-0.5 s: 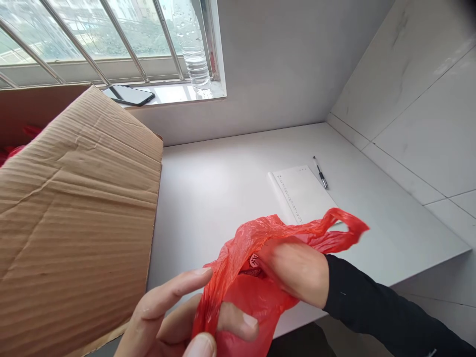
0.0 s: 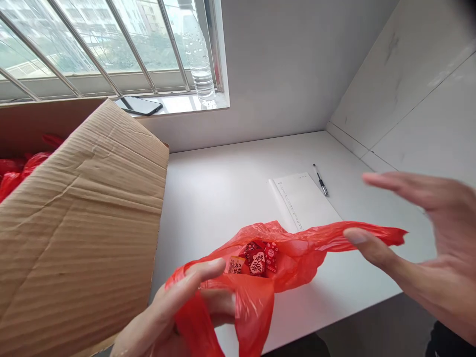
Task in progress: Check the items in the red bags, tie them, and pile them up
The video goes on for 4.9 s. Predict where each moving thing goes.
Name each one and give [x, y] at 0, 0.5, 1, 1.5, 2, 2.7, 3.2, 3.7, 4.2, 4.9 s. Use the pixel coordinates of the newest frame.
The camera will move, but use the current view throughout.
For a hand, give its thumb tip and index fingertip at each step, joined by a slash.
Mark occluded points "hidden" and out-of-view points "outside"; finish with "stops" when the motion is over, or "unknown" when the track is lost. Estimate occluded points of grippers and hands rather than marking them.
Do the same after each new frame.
red plastic bag of candies: [260, 273] [263, 280] [266, 197] [258, 184] [259, 192] [258, 203] [237, 201] [238, 207] [248, 203] [257, 204]
right hand: [355, 234]/[354, 195] [266, 258]/[247, 222] [263, 159]/[258, 154] [250, 182]/[235, 160] [263, 166]/[244, 148] [252, 161]/[247, 151] [256, 166]/[251, 152] [252, 168]/[240, 151] [247, 170]/[237, 175] [269, 163]/[271, 169]

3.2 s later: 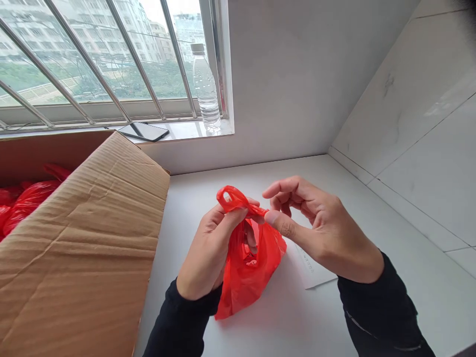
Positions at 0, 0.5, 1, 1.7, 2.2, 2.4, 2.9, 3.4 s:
red plastic bag of candies: [249, 263] [251, 270] [259, 258] [266, 246] [265, 241] [276, 236] [272, 228] [279, 226]
left hand: [250, 206]/[255, 215] [268, 234]/[260, 226] [235, 232]/[267, 213] [236, 224]/[248, 221] [236, 260]/[247, 275] [263, 241]/[269, 255] [285, 248]/[276, 262] [268, 229]/[278, 207]
right hand: [270, 218]/[265, 202] [264, 217]/[252, 197] [258, 216]/[246, 219] [278, 196]/[279, 202] [281, 194]/[283, 197] [277, 184]/[274, 188] [273, 182]/[278, 185] [278, 177]/[278, 181]

